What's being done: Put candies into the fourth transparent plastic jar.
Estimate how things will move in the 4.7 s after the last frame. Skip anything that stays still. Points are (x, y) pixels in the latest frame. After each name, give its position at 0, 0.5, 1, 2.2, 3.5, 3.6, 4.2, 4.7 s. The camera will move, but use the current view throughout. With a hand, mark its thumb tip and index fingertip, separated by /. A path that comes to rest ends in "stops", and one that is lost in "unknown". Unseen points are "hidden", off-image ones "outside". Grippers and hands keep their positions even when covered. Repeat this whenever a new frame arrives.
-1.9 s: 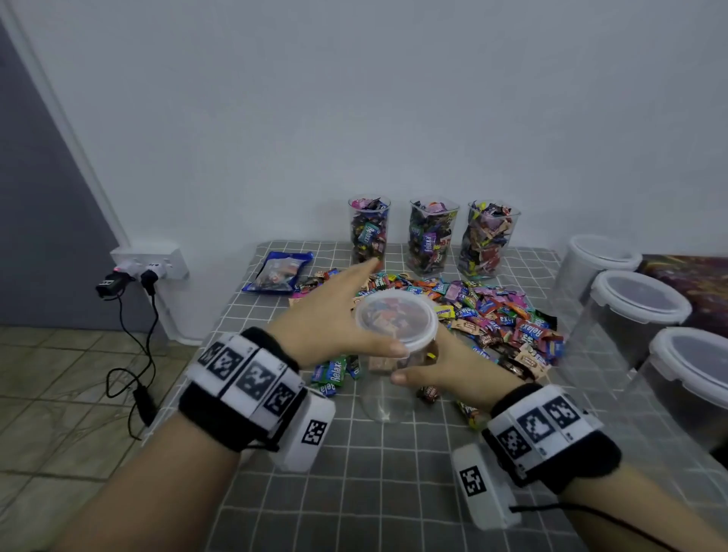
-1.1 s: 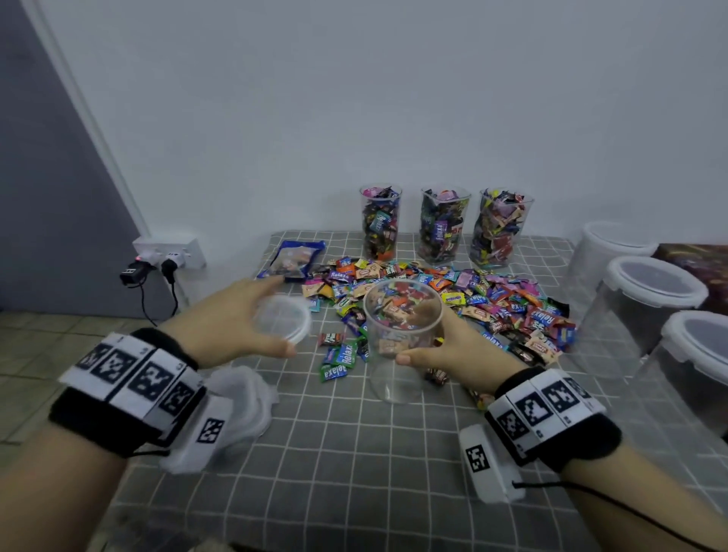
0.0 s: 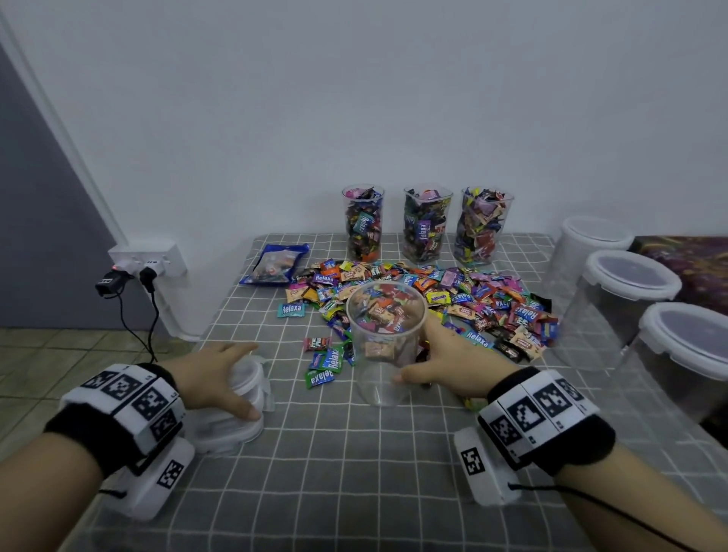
handful of candies with blue and white wrappers: hidden hidden hidden hidden (445, 308) (447, 303) (398, 258) (395, 289)
left hand: (263, 428)/(261, 342) (313, 307)/(291, 275) (341, 287)/(316, 263) (355, 353)/(344, 327) (346, 300)/(340, 307) (344, 298)/(338, 305) stops
right hand: (393, 374)/(394, 305) (460, 309)/(484, 282) (447, 302)/(481, 282) (427, 352)/(421, 302) (455, 312)/(455, 321) (454, 305)/(455, 316) (404, 265)/(403, 276) (395, 286)/(378, 284)

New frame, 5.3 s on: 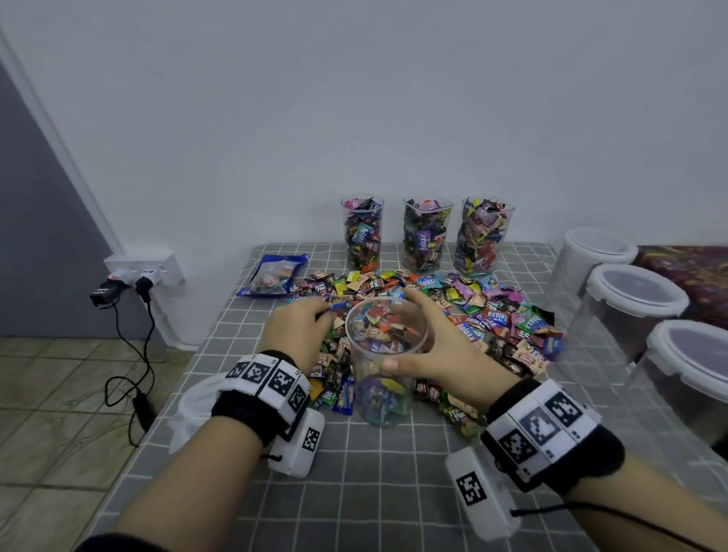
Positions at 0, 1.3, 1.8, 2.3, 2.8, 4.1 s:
handful of mixed candies: (328, 310) (382, 330) hidden hidden hidden hidden
handful of mixed candies: hidden hidden hidden hidden (444, 368) (462, 336)
left hand: (332, 307)/(332, 316) (407, 324)/(417, 314) (332, 286)/(343, 274) (346, 387)/(339, 328) (337, 377)/(343, 359) (326, 344)/(321, 354)
right hand: (374, 368)/(397, 286) (380, 367)/(391, 305) (397, 389)/(396, 316) (433, 400)/(434, 326) (446, 400)/(431, 353) (461, 323)/(455, 326)

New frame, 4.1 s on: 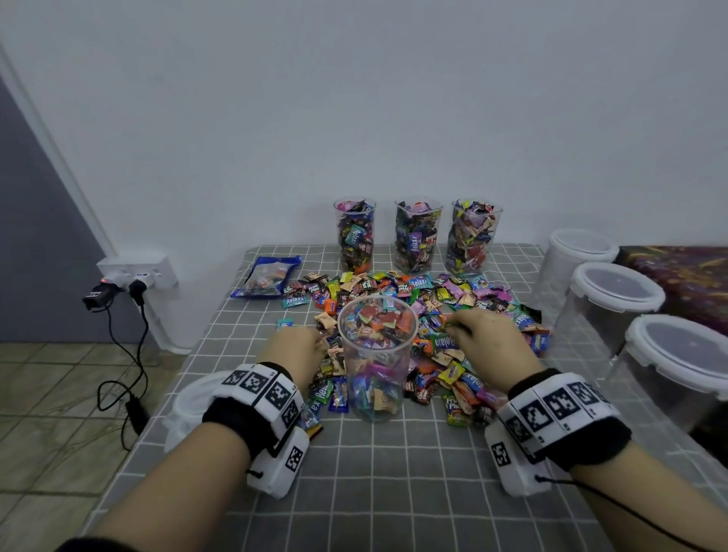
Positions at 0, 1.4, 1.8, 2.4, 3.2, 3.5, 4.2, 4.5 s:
handful of mixed candies: (452, 333) (377, 377) hidden hidden hidden hidden hidden hidden
handful of candies with a beige wrapper: (321, 345) (312, 281) (369, 267) (372, 325) hidden hidden hidden hidden
left hand: (319, 343)/(314, 353) (318, 287)/(322, 292) (379, 277)/(379, 282) (387, 289)/(395, 282) (335, 394)/(329, 345) (327, 424)/(336, 349) (315, 371)/(318, 372) (318, 358)/(313, 364)
right hand: (450, 321)/(444, 324) (377, 315)/(384, 265) (370, 354)/(387, 298) (362, 354)/(383, 303) (447, 386)/(441, 324) (455, 420)/(441, 343) (450, 373)/(437, 359) (455, 365)/(438, 358)

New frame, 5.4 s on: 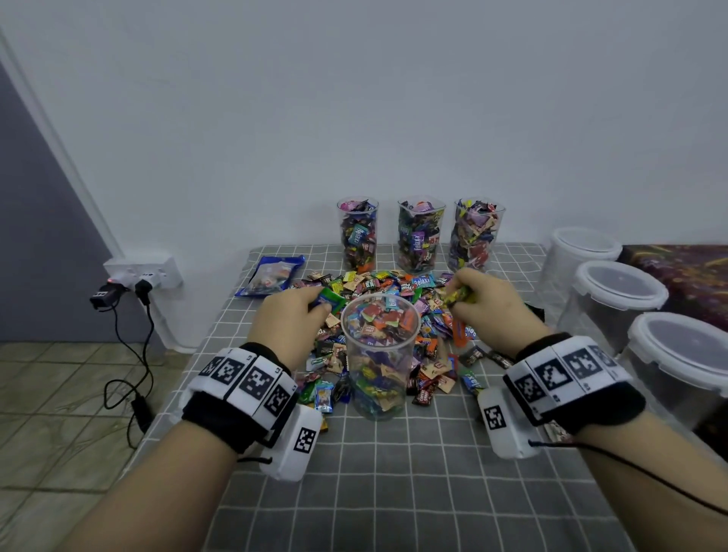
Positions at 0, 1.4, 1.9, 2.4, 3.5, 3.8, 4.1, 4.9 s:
handful of candies with yellow and red wrappers: (457, 299) (378, 361) hidden hidden hidden hidden hidden hidden
handful of candies with a green wrapper: (329, 299) (331, 287) (384, 290) hidden hidden hidden hidden hidden
left hand: (325, 296)/(325, 307) (330, 286)/(339, 283) (382, 288)/(389, 264) (390, 286)/(393, 272) (325, 405)/(320, 408) (336, 366)/(333, 372) (355, 364)/(346, 322) (343, 356)/(341, 355)
right hand: (456, 302)/(447, 298) (375, 317)/(387, 267) (369, 352)/(389, 298) (371, 349)/(385, 299) (459, 406)/(476, 411) (427, 364)/(435, 365) (422, 374)/(421, 321) (415, 373)/(405, 342)

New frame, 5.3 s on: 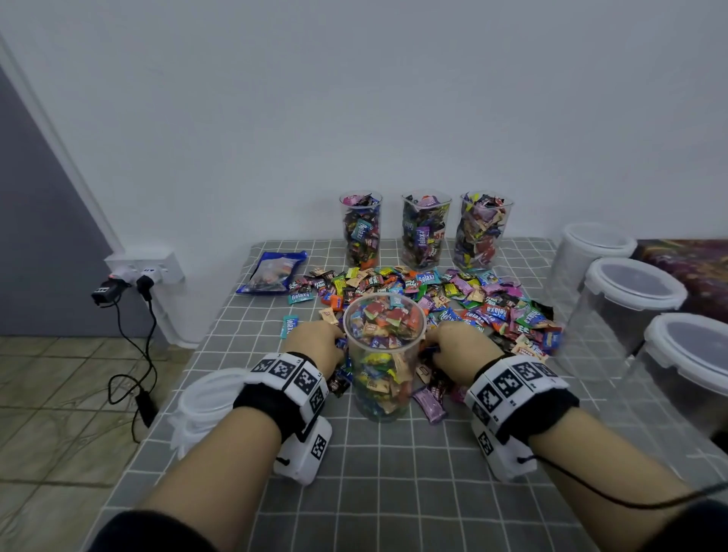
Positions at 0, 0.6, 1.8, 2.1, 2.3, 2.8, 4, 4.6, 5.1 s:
handful of candies with dark wrappers: (429, 352) (447, 294) hidden hidden hidden hidden hidden hidden hidden
handful of candies with a blue wrapper: (340, 344) (322, 295) (348, 263) (377, 272) (391, 293) hidden hidden hidden hidden
handful of candies with an orange wrapper: hidden hidden hidden hidden hidden hidden hidden (427, 347) (434, 323)
left hand: (343, 348)/(338, 347) (328, 294)/(326, 279) (358, 266)/(356, 248) (387, 282)/(389, 264) (398, 301)/(399, 273) (419, 291)/(415, 281) (348, 361)/(342, 357) (337, 339)/(332, 350) (336, 325)/(340, 334)
right hand: (437, 349)/(424, 342) (448, 292)/(446, 292) (386, 316)/(385, 282) (369, 353)/(391, 295) (374, 355)/(389, 298) (370, 352)/(385, 297) (407, 368)/(412, 332) (433, 343)/(428, 342) (445, 327)/(440, 332)

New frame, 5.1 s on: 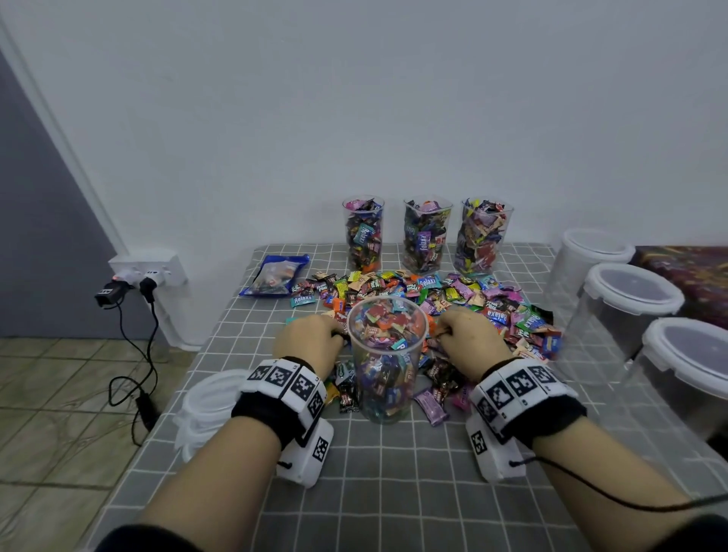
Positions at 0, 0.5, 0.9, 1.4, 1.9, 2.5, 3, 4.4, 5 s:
handful of candies with an orange wrapper: (436, 327) (417, 264) (369, 304) hidden hidden hidden hidden hidden hidden
handful of candies with green and black wrappers: (340, 336) (334, 301) (339, 295) (346, 279) (391, 317) hidden hidden hidden hidden
handful of candies with dark wrappers: hidden hidden hidden hidden hidden hidden hidden (427, 366) (438, 352)
handful of mixed candies: hidden hidden hidden hidden hidden hidden hidden (345, 363) (342, 345)
left hand: (339, 328)/(343, 337) (327, 296)/(333, 285) (327, 291)/(335, 279) (334, 284)/(343, 271) (375, 308)/(391, 290) (379, 288)/(389, 273) (338, 323)/(333, 311) (341, 361)/(337, 365) (342, 346)/(339, 349)
right hand: (446, 330)/(441, 335) (433, 270)/(417, 273) (383, 311)/(368, 307) (376, 341)/(401, 278) (377, 364)/(397, 309) (383, 361)/(399, 307) (458, 345)/(487, 307) (438, 365)/(426, 365) (445, 346)/(432, 348)

